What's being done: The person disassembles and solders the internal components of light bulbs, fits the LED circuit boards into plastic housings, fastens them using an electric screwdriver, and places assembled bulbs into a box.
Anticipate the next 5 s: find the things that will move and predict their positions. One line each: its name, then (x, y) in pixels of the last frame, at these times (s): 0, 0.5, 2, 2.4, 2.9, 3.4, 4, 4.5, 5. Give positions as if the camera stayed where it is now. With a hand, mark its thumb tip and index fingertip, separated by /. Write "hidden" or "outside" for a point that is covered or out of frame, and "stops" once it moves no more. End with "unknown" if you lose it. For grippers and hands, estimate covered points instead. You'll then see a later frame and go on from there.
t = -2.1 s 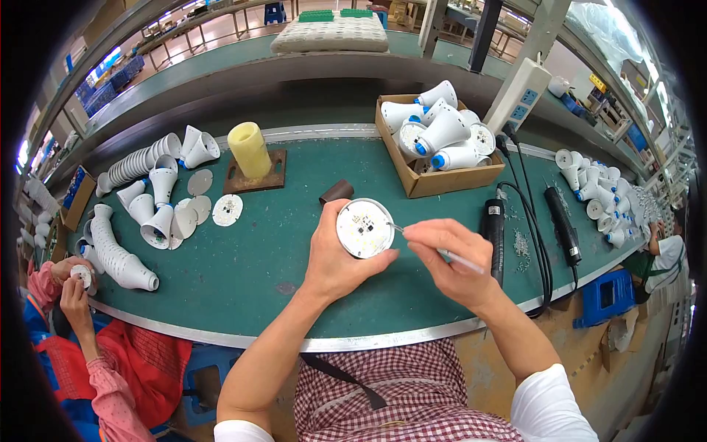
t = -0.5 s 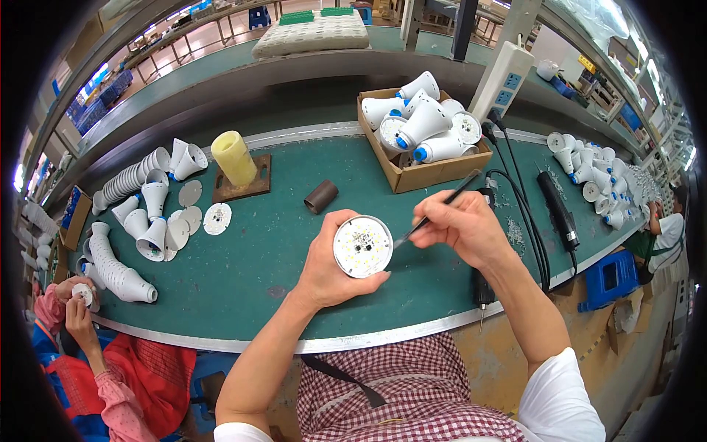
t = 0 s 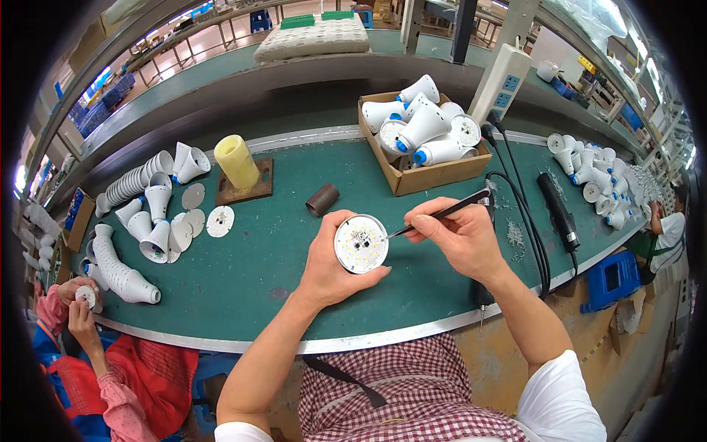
white bulb housing with blue base: (361, 245) (363, 250) (358, 244) (359, 244) (351, 243) (353, 247) (360, 252) (367, 266) (359, 242)
round LED circuit board: (361, 244) (363, 249) (358, 243) (361, 241) (355, 238) (354, 244) (360, 250) (373, 261) (360, 240)
black metal tweezers: (439, 214) (433, 209) (420, 270) (410, 302) (462, 251) (420, 286) (428, 270) (435, 213) (397, 201)
left hand: (385, 271)/(355, 217) (385, 279)/(362, 223) (386, 272)/(347, 214) (390, 265)/(352, 213) (372, 258)/(339, 214) (374, 254)/(336, 216) (378, 268)/(350, 220) (386, 292)/(370, 228) (375, 260)/(350, 213)
right hand: (416, 220)/(409, 220) (422, 206)/(412, 215) (388, 277)/(385, 265) (381, 296)/(381, 289) (428, 240)/(434, 229) (386, 289)/(382, 278) (400, 255)/(395, 244) (436, 202)/(415, 205) (377, 227)/(389, 218)

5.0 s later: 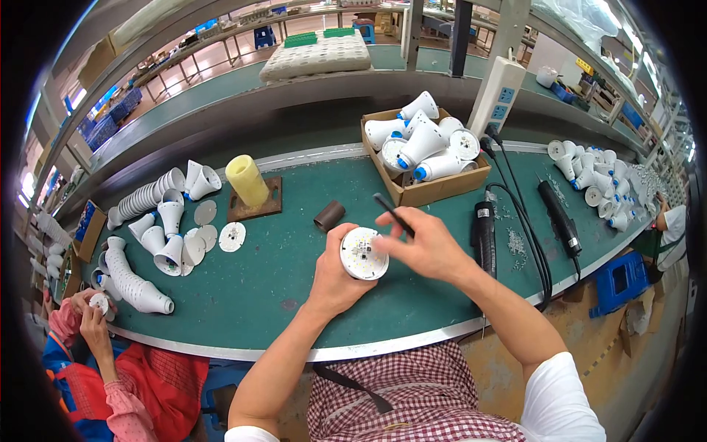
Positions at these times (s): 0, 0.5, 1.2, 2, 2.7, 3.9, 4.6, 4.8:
white bulb housing with blue base: (363, 255) (335, 241) (360, 264) (341, 247) (352, 245) (364, 250) (389, 242) (384, 241)
round LED circuit board: (365, 253) (397, 245) (394, 239) (394, 239) (398, 207) (385, 213) (398, 217) (391, 216)
black metal tweezers: (397, 217) (413, 214) stops
left hand: (379, 272)/(355, 228) (363, 267)/(343, 219) (381, 290)/(359, 231) (364, 272)/(338, 220) (361, 265)/(337, 232) (375, 270)/(355, 237) (394, 259)/(379, 231) (390, 258)/(374, 230)
right hand: (379, 241)/(391, 232) (398, 238)/(404, 224) (380, 258)/(377, 244) (408, 227)/(398, 206) (403, 221)/(401, 207) (398, 219)/(401, 217) (417, 221)/(421, 214) (415, 225)/(415, 217)

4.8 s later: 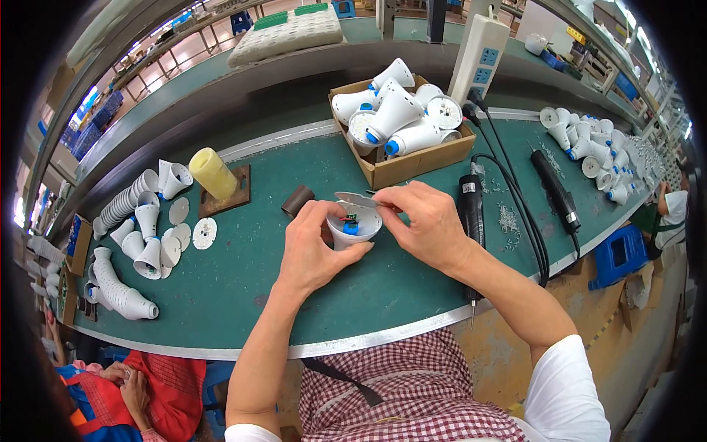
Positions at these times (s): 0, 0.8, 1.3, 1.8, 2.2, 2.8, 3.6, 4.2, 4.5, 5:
white bulb housing with blue base: (353, 228) (350, 230) (354, 229) (353, 228) (353, 229) (354, 229) (355, 231) (348, 241) (359, 227) (355, 233)
round LED circuit board: (357, 200) (351, 208) (356, 204) (352, 206) (350, 207) (349, 211) (351, 211) (348, 223) (359, 225) (356, 232)
left hand: (361, 246)/(341, 216) (364, 245)/(345, 216) (361, 245)/(346, 215) (359, 242)/(342, 216) (363, 243)/(342, 219) (362, 244)/(341, 220) (362, 246)/(341, 222) (359, 248)/(340, 220) (366, 253)/(343, 203) (337, 218)/(349, 192)
right hand: (385, 208)/(384, 199) (377, 227)/(376, 210) (378, 211)/(377, 203) (379, 216)/(379, 208) (378, 218)/(379, 210) (380, 216)/(381, 211) (381, 221)/(380, 215) (373, 245)/(367, 226) (378, 211)/(363, 217) (367, 218)/(362, 201)

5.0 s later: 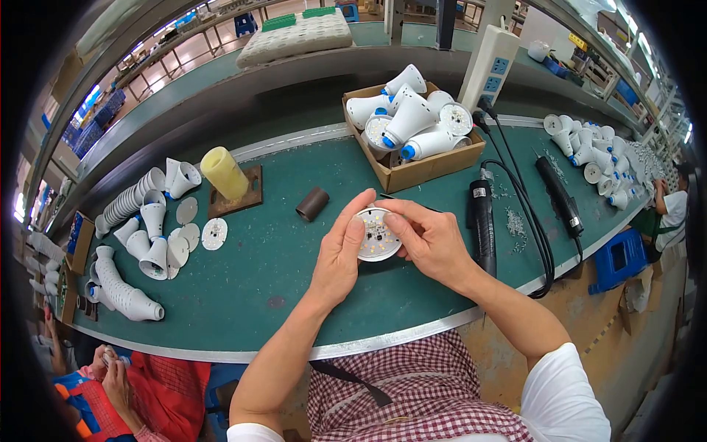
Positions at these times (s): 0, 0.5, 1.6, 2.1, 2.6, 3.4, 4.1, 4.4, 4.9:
white bulb housing with blue base: (376, 235) (379, 234) (375, 225) (377, 224) (375, 224) (377, 223) (363, 224) (364, 222) (371, 214)
round LED circuit board: (376, 234) (379, 233) (375, 224) (377, 222) (375, 221) (377, 221) (363, 223) (364, 221) (372, 212)
left hand: (359, 220)/(368, 195) (362, 222)/(370, 194) (357, 211)/(366, 190) (359, 214)/(366, 189) (356, 212)/(364, 189) (359, 209)/(364, 190) (349, 207)/(358, 192) (350, 206)/(362, 195) (378, 224)/(357, 187)
right hand: (388, 221)/(382, 204) (388, 218)/(383, 205) (389, 205)/(379, 197) (391, 209)/(382, 202) (381, 205)/(376, 199) (375, 201)/(374, 200) (362, 203)/(367, 203) (368, 200)/(373, 204) (381, 194)/(387, 200)

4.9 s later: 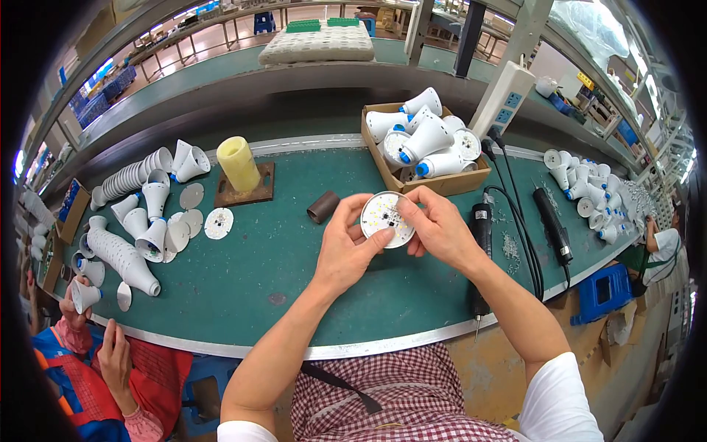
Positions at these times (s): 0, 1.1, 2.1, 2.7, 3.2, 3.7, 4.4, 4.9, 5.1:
white bulb housing with blue base: (387, 221) (371, 230) (363, 231) (384, 220) (382, 222) (374, 223) (218, 197) (303, 230) (298, 233)
round LED circuit board: (388, 220) (372, 230) (363, 230) (383, 218) (382, 220) (374, 221) (215, 180) hidden hidden
left hand: (394, 231)/(376, 195) (367, 209)/(376, 203) (360, 212)/(365, 205) (399, 250)/(377, 191) (387, 243)/(375, 197) (387, 250)/(372, 203) (235, 185)/(198, 181) (311, 226)/(274, 188) (207, 187)/(178, 178)
right hand: (399, 203)/(401, 210) (382, 214)/(374, 206) (376, 218)/(367, 213) (414, 205)/(391, 202) (401, 215)/(388, 207) (390, 216)/(383, 213) (399, 246)/(397, 212) (399, 275)/(394, 248) (408, 276)/(402, 251)

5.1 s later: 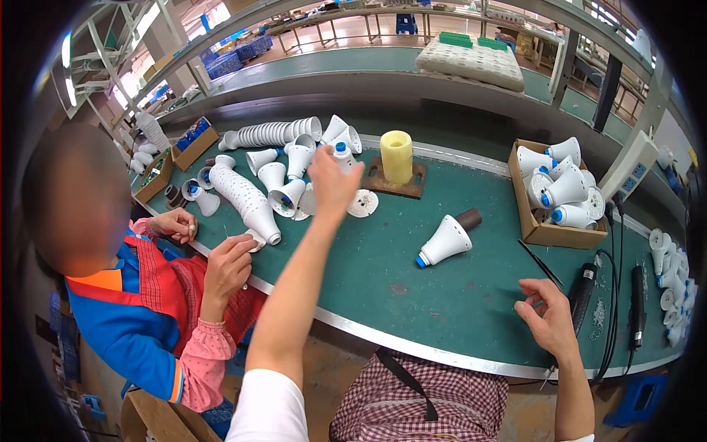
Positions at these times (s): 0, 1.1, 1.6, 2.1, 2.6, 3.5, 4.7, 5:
white bulb housing with blue base: (344, 158) (330, 171) (338, 180) (332, 179) (433, 244) (439, 256) (532, 240) (530, 247)
left hand: (366, 168)/(338, 150) (315, 165)/(344, 173) (335, 180)/(360, 190) (334, 182)/(360, 194) (423, 232)/(446, 238) (450, 267)/(440, 236) (438, 269)/(431, 236) (436, 271)/(432, 240)
right hand: (519, 307)/(523, 283) (511, 317)/(512, 300) (502, 322)/(503, 304) (498, 327)/(499, 309) (424, 292)/(460, 212) (443, 274)/(453, 252) (517, 261)/(538, 224) (516, 264)/(536, 234)

